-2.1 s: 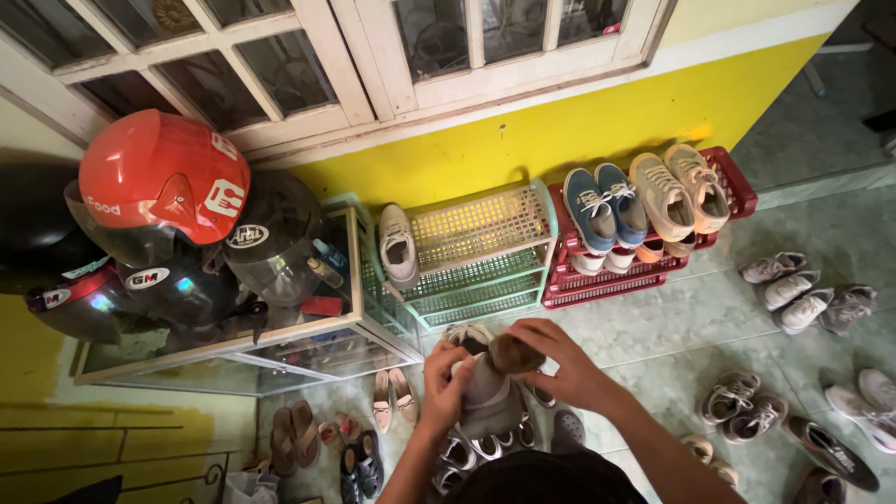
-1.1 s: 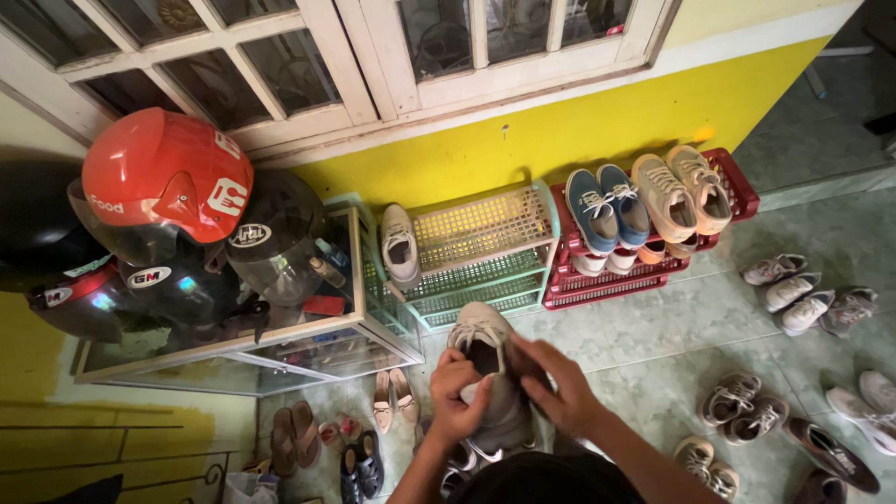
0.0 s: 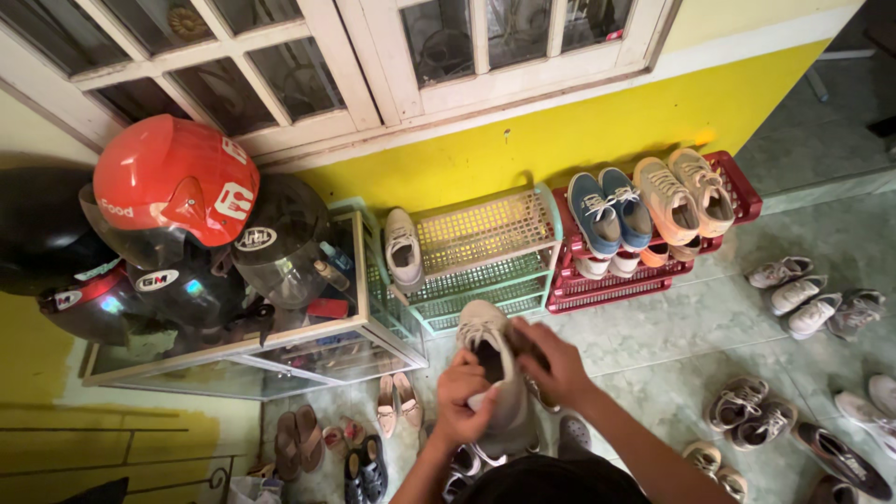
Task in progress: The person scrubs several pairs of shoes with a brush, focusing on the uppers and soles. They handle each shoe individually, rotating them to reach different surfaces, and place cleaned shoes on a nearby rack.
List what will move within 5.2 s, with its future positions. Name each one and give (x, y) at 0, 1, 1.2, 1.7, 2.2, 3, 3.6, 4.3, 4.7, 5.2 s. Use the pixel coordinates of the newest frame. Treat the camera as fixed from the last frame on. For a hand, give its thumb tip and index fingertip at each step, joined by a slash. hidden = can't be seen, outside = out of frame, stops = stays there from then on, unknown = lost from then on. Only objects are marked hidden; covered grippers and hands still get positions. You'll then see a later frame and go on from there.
wooden shoe brush: (529, 353) (568, 380) (571, 382) (540, 318) (509, 253) (509, 247) (503, 420) (467, 495) (468, 487) (480, 501)
off-white lace-up sneaker: (491, 364) (510, 345) (514, 347) (498, 297) (477, 248) (475, 254) (465, 276) stops
dark grey New Balance sneaker: hidden (450, 468) (450, 468) (450, 468) (450, 468) (450, 468) (450, 468) (450, 468) (446, 463) outside
left hand: (497, 390)/(486, 398) (568, 426)/(543, 423) (560, 423)/(545, 418) (513, 359)/(505, 335) (501, 315)/(485, 281) (472, 347)/(464, 331) outside outside outside outside
right hand: (524, 357)/(519, 319) (551, 384)/(547, 361) (551, 380)/(556, 357) (524, 328)/(540, 309) (496, 264)/(511, 248) (496, 256)/(511, 238) (488, 428)/(490, 417) (451, 481)/(454, 484) (457, 465)/(458, 469) (465, 503)/(472, 503)

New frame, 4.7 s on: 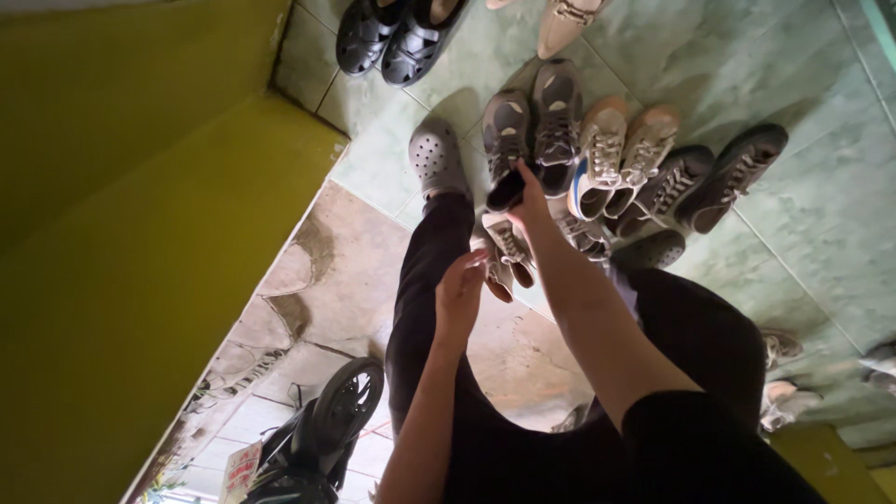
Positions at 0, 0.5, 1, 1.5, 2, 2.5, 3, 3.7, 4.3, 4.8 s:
wooden shoe brush: (507, 192) (520, 241) (623, 358) outside outside outside outside outside outside outside
dark grey New Balance sneaker: (507, 144) (480, 215) (668, 330) outside outside outside outside outside outside outside
left hand: (481, 267)/(482, 252) (487, 292)/(490, 270) (619, 407)/(668, 373) outside outside outside outside outside outside outside
right hand: (517, 157)/(512, 161) (505, 231)/(505, 229) (621, 383)/(627, 351) outside outside outside outside outside outside outside

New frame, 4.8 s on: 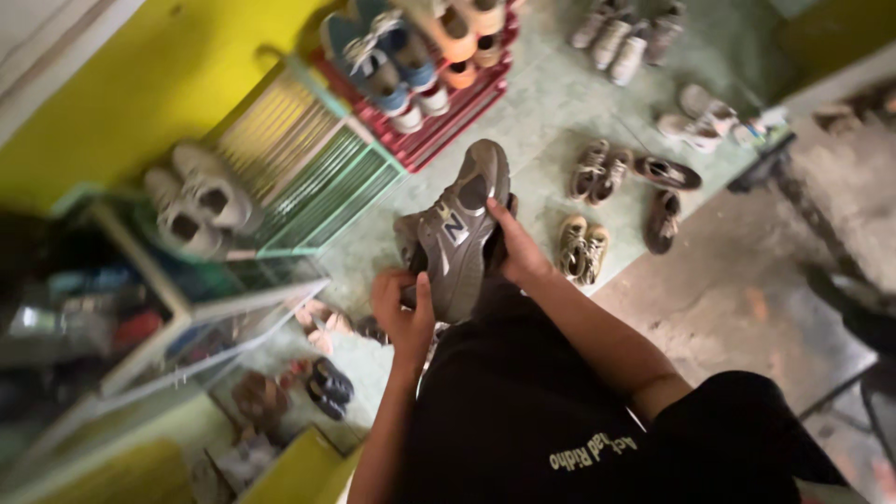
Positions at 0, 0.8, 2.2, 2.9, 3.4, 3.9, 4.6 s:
wooden shoe brush: (498, 235) (504, 197) (496, 232) (500, 214) (502, 272) (504, 268) (511, 226)
dark grey New Balance sneaker: (459, 231) (452, 199) (459, 206) (461, 205) (455, 220) (453, 224) (466, 208)
left hand: (424, 275)/(415, 286) (399, 258)/(423, 273) (411, 256)/(441, 267) (409, 263)/(440, 278) (403, 282)/(448, 263) (432, 292)/(465, 263) (449, 240)/(464, 275)
right hand: (489, 200)/(469, 202) (491, 143)/(466, 161) (506, 249)/(472, 236) (503, 230)/(469, 214) (521, 262)/(495, 261) (514, 254)/(493, 267) (530, 226)/(507, 242)

